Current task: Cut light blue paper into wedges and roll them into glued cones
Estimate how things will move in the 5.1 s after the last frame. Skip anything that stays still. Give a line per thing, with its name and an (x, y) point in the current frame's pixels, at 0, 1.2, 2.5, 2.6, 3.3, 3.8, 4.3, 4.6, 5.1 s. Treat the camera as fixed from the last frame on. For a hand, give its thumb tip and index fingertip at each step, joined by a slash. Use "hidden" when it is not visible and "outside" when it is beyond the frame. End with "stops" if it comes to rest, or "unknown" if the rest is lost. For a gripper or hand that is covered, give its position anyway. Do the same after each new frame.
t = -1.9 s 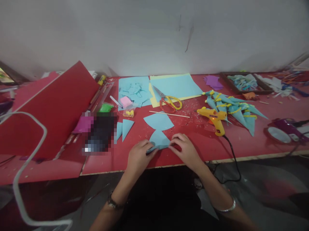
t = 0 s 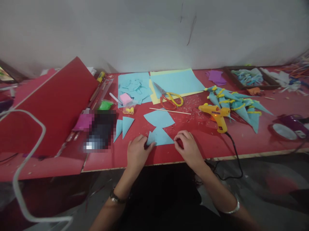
light blue paper wedge: (160, 137) (161, 136) (165, 150) (165, 150) (162, 147) stops
left hand: (153, 141)/(147, 147) (163, 157)/(164, 144) (160, 164)/(162, 153) (159, 163)/(160, 154) (152, 155)/(148, 160) (151, 154)/(149, 155) (152, 156)/(162, 150) (151, 155)/(161, 149) (151, 156)/(162, 148)
right hand: (176, 141)/(174, 142) (166, 153)/(162, 146) (166, 165)/(162, 153) (167, 164)/(162, 154) (162, 150)/(166, 150) (162, 146)/(167, 149) (165, 144)/(167, 145) (160, 165)/(155, 157) (174, 162)/(169, 151)

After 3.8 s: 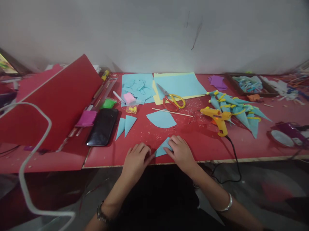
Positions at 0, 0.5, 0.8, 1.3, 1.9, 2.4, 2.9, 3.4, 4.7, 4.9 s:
light blue paper wedge: (164, 148) (164, 147) (167, 146) (166, 146) (165, 146) (165, 137) (165, 134) stops
yellow hot glue gun: (218, 117) (218, 117) (218, 117) (218, 117) (218, 117) (218, 117) (218, 117) (219, 111) (179, 134) (179, 133)
left hand: (152, 153)/(150, 154) (154, 155)/(164, 150) (152, 154)/(163, 149) (152, 155)/(163, 148) (154, 155)/(162, 143) (158, 153)/(165, 147) (162, 154)/(166, 142) (156, 141)/(164, 138) (156, 141)/(162, 135) (155, 141)/(162, 135)
right hand: (164, 146)/(168, 149) (166, 144)/(168, 145) (162, 164)/(156, 156) (175, 162)/(170, 152) (166, 149)/(164, 134) (176, 142)/(172, 144) (220, 130)/(228, 124) (214, 122)/(216, 120) (185, 140)/(184, 135) (186, 139)/(185, 135)

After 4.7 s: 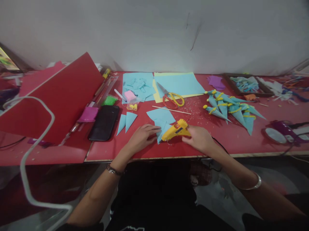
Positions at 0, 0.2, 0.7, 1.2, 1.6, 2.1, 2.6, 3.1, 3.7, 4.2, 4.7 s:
yellow hot glue gun: (177, 130) (177, 129) (177, 130) (180, 129) (183, 127) (188, 123) (192, 121) (211, 114) (201, 121) (208, 118) (208, 119)
left hand: (155, 137)/(162, 131) (155, 137)/(162, 131) (156, 136)/(162, 131) (155, 137)/(162, 131) (156, 137)/(161, 131) (156, 137)/(162, 131) (156, 137)/(162, 132) (155, 137)/(162, 132) (159, 143)/(162, 132) (166, 148)/(161, 134) (162, 140)/(160, 135)
right hand: (183, 136)/(182, 131) (184, 135)/(183, 131) (184, 136)/(182, 132) (186, 135)/(185, 130) (189, 133)/(189, 129) (195, 130)/(194, 126) (199, 128)/(198, 125) (207, 123)/(210, 121) (195, 129)/(203, 127) (203, 126)/(208, 122) unknown

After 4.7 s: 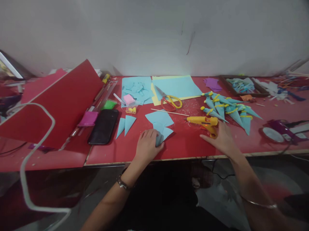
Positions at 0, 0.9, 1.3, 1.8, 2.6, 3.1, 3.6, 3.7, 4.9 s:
light blue paper wedge: (163, 133) (159, 129) (158, 129) (157, 129) (156, 131) stops
left hand: (160, 142)/(158, 137) (154, 140)/(154, 128) (152, 138)/(150, 122) (150, 140)/(149, 126) (143, 145)/(144, 136) (143, 147)/(143, 136) (143, 147)/(143, 137) (143, 146)/(143, 137) (143, 147)/(144, 139)

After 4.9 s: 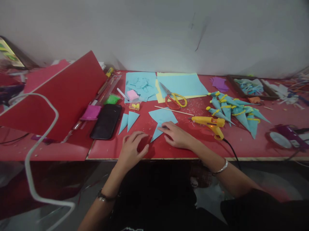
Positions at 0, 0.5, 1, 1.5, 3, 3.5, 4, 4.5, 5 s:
light blue paper wedge: (159, 130) (159, 130) (159, 130) (159, 131) (167, 137) (166, 139) (168, 144) stops
left hand: (146, 144)/(148, 136) (146, 144)/(148, 137) (146, 144)/(147, 137) (141, 142)/(141, 132) (158, 127)/(155, 135) (154, 123)/(153, 128) (154, 126)/(152, 128) (152, 127)/(151, 130) (152, 125)/(150, 130)
right hand: (165, 136)/(157, 130) (165, 131)/(157, 127) (164, 131)/(157, 127) (164, 132)/(151, 124) (161, 128)/(162, 129) (160, 129)/(163, 131) (163, 133)/(165, 135) (164, 134)/(165, 136) (164, 136)/(165, 138)

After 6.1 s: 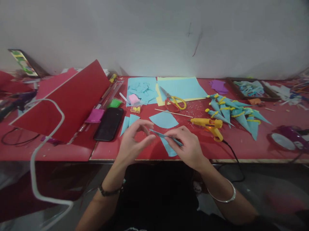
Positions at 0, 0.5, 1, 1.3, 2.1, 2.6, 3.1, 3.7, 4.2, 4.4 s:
light blue paper wedge: (168, 144) (179, 157) (175, 142) (173, 135) (169, 132) (168, 133) (167, 133) (167, 134) stops
left hand: (152, 132)/(152, 127) (177, 151)/(172, 155) (164, 128)/(162, 132) (148, 111)/(148, 117) (144, 110)/(149, 108) (144, 110)/(143, 122) (153, 112)/(153, 115) (138, 81)/(139, 89) (159, 108)/(158, 109) (165, 122)/(167, 119)
right hand: (166, 137)/(163, 139) (176, 153)/(177, 159) (171, 138)/(169, 143) (169, 129)/(168, 135) (166, 126)/(167, 132) (165, 128)/(165, 131) (165, 128)/(164, 132) (164, 129)/(163, 132) (163, 129)/(162, 133) (162, 130)/(162, 134)

